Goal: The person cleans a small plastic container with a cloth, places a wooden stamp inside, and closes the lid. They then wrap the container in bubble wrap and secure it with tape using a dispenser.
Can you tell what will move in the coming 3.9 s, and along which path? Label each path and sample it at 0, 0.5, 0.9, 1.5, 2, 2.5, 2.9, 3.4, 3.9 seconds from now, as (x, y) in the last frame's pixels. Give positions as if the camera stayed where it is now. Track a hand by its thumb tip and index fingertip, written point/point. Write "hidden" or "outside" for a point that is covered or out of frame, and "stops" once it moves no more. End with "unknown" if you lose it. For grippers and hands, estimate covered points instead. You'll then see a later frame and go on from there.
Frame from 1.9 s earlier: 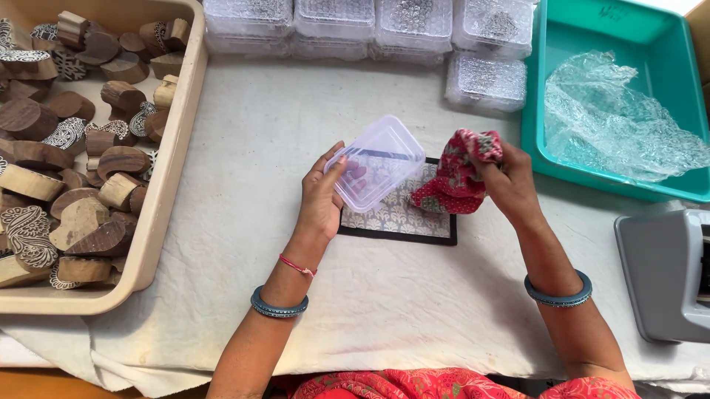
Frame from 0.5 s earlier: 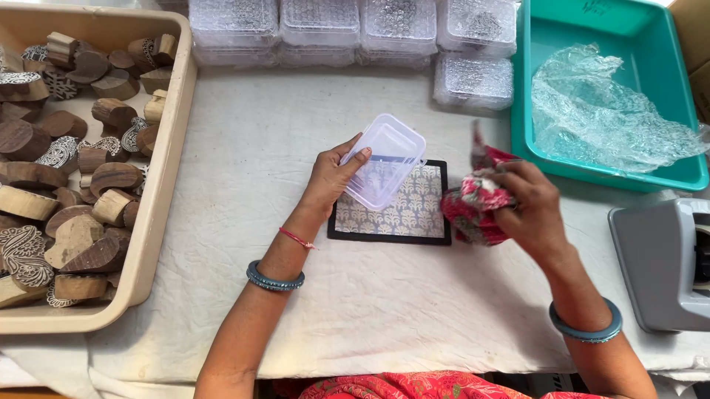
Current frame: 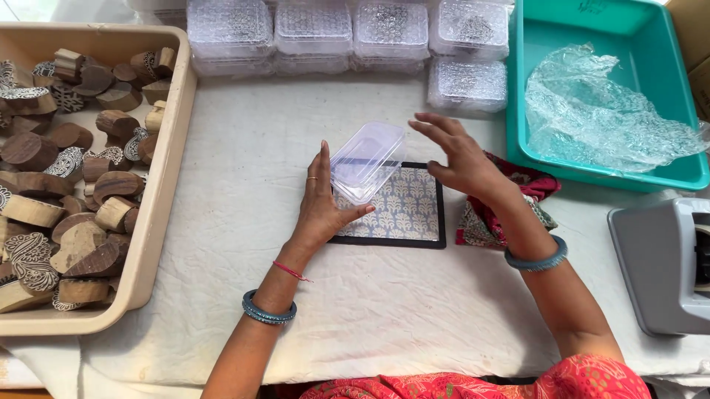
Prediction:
clear plastic container with hinged lid: (366, 164) (375, 178) (389, 170) (393, 174) (391, 174) (392, 176) (399, 180) (392, 185) (380, 173)
wooden stamp carved with LOVE YOU: hidden hidden hidden outside outside outside outside outside (311, 158)
left hand: (375, 209)/(320, 140) (345, 182)/(334, 147) (384, 215)/(349, 157) (389, 215)/(346, 164) (388, 219)/(346, 168) (285, 142)/(259, 107) outside outside (329, 176)/(291, 121)
right hand: (426, 166)/(410, 123) (408, 142)/(413, 140) (419, 130)/(427, 127) (403, 164)/(420, 135) (400, 166)/(414, 138) (404, 169)/(417, 140) (408, 171)/(423, 145) (404, 173)/(417, 147) (395, 161)/(409, 130)

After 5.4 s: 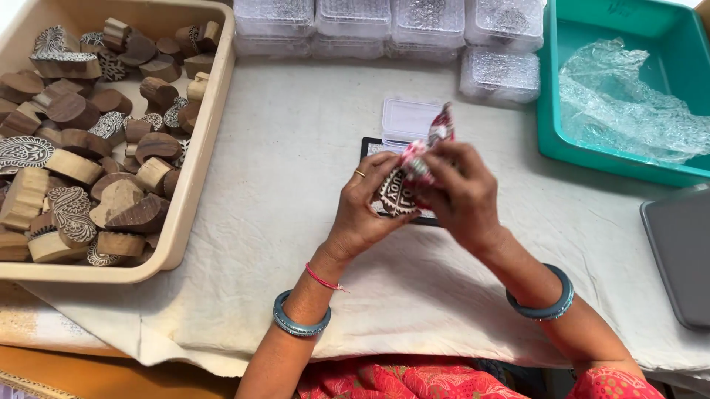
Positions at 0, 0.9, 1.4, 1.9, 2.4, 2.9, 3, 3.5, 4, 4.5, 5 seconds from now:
clear plastic container with hinged lid: (410, 127) (410, 127) (410, 127) (410, 127) (410, 127) (425, 142) (423, 139) (414, 137) (412, 139) (419, 145) (416, 150)
red and green patterned cloth: (427, 153) (435, 206) (416, 198) (559, 178) stops
wooden stamp carved with LOVE YOU: (398, 192) (410, 188) (382, 156) (427, 182) (488, 127) (434, 157) (423, 160) (412, 157) stops
left hand: (421, 214)/(405, 151) (426, 217)/(408, 159) (392, 178)/(375, 142) (421, 213)/(412, 150) (404, 161)/(386, 113) (391, 195)/(387, 185) (391, 194)/(384, 186) (389, 192)/(380, 185) (386, 191)/(378, 175) (388, 195)/(378, 154) (360, 175)/(369, 127)
right hand: (406, 200)/(407, 176) (436, 200)/(434, 176) (426, 225)/(412, 193) (457, 216)/(458, 153) (463, 156)/(486, 109) (428, 180)/(438, 140) (415, 184)/(428, 145) (424, 174)/(430, 160) (446, 153)/(455, 132) (461, 139)/(469, 109) (448, 157)/(445, 148)

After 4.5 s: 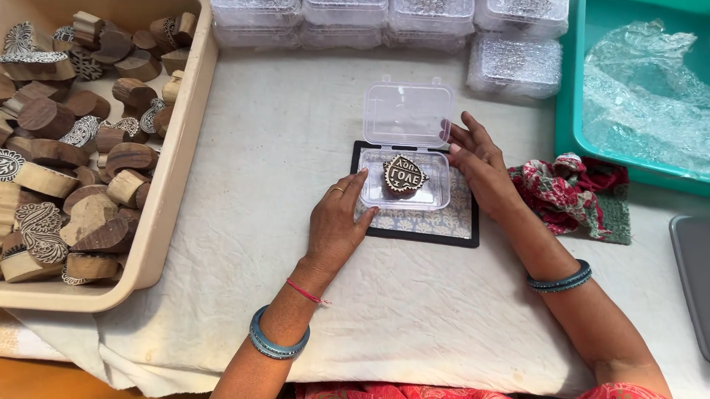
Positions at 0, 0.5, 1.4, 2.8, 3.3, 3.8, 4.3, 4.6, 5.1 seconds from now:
clear plastic container with hinged lid: (406, 162) (402, 170) (400, 172) (401, 181) (406, 179) (407, 186) (409, 194) (403, 190) (403, 190)
large sheet of bubble wrap: (643, 91) (643, 91) (643, 91) (643, 91) (643, 91) (643, 91) (652, 111) (689, 103) (592, 137)
left hand: (375, 212)/(363, 169) (343, 193)/(351, 142) (380, 208)/(371, 166) (360, 182)/(353, 163) (381, 203)/(371, 170) (381, 221)/(376, 177) (386, 222)/(371, 181) (542, 226)/(524, 131) (496, 99)/(518, 73)
right hand: (455, 150)/(464, 115) (441, 171)/(437, 161) (425, 212)/(420, 151) (432, 219)/(439, 138) (437, 215)/(445, 146) (537, 154)/(539, 126) outside outside (695, 140)/outside

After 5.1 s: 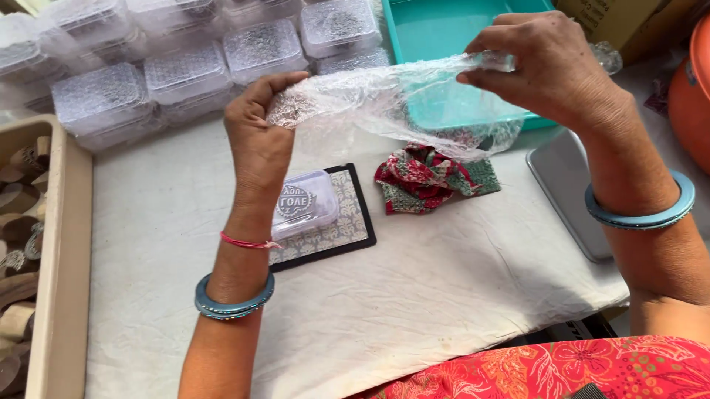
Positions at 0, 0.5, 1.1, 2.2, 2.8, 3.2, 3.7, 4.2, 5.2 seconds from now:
clear plastic container with hinged lid: (300, 204) (300, 204) (300, 204) (282, 198) (285, 197) (283, 198) (284, 197) stops
large sheet of bubble wrap: (394, 105) (277, 120) (284, 173) (288, 208) (290, 200) (284, 206) (284, 209) (292, 212) (292, 208)
left hand: (308, 102)/(308, 78) (160, 119)/(163, 99) (209, 246)/(214, 228) (174, 179)/(174, 183) (210, 152)/(206, 131) (201, 151)/(191, 128) (282, 187)/(266, 157) (294, 196)/(278, 168) (293, 198)/(279, 169)
right hand: (462, 82)/(473, 57) (384, 63)/(375, 52) (380, 204)/(366, 194) (293, 229)/(276, 178) (292, 230)/(276, 181) (293, 230)/(277, 182) (305, 228)/(283, 181) (286, 147)/(289, 129) (279, 137)/(278, 130)

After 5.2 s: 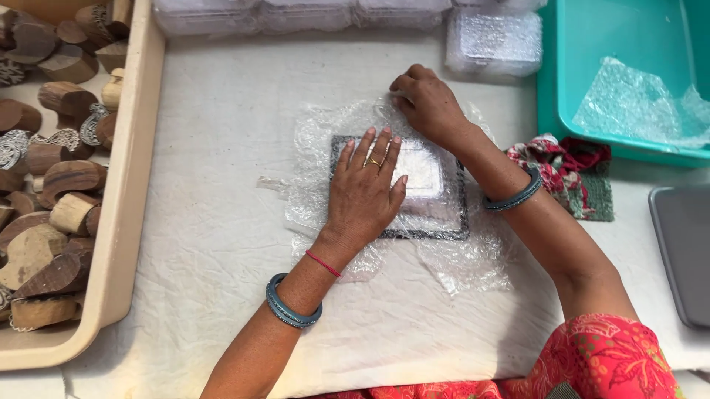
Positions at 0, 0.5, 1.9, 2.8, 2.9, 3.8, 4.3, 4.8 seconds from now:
clear plastic container with hinged lid: (406, 173) (405, 179) (409, 201) stops
large sheet of bubble wrap: (399, 188) (408, 198) (424, 212) (408, 203) (408, 203) (408, 205) stops
left hand: (404, 178)/(397, 139) (410, 207)/(397, 138) (384, 158)/(362, 127) (392, 229)/(390, 208) (390, 227)/(391, 206) (396, 213)/(402, 180) (387, 214)/(395, 180) (387, 215)/(408, 186)
right hand: (395, 97)/(395, 88) (409, 210)/(415, 141) (468, 195)/(471, 139) (412, 234)/(408, 171) (410, 247)/(401, 189) (440, 202)/(430, 191) (424, 201)/(414, 160) (431, 178)/(422, 151)

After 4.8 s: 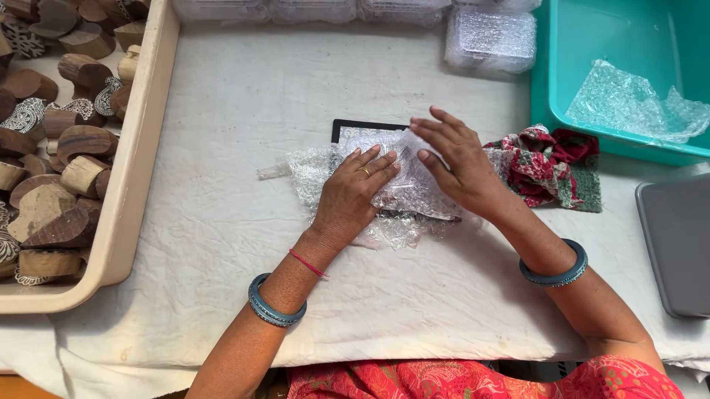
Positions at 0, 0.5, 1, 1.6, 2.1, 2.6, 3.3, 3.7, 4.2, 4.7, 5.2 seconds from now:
large sheet of bubble wrap: (394, 185) (395, 179) (396, 180) (391, 174) (386, 173) (379, 174) (389, 176) (385, 173) (388, 175) (390, 178) (391, 181)
left hand: (378, 195)/(399, 165) (385, 202)/(395, 165) (396, 194)/(396, 168) (381, 196)/(387, 180) (323, 166)/(331, 160) (332, 180)/(322, 185) (403, 203)/(402, 167) (402, 202)/(400, 167) (401, 203)/(403, 172) (407, 209)/(406, 148) (407, 211)/(402, 175)
right hand: (420, 156)/(412, 130) (447, 223)/(427, 204) (418, 240)/(409, 227) (402, 166)/(408, 159) (398, 165)/(410, 161) (399, 164)/(409, 162) (406, 163)/(404, 137) (407, 173)/(405, 141) (409, 182)/(407, 168) (408, 183)/(407, 168) (414, 172)/(417, 166)

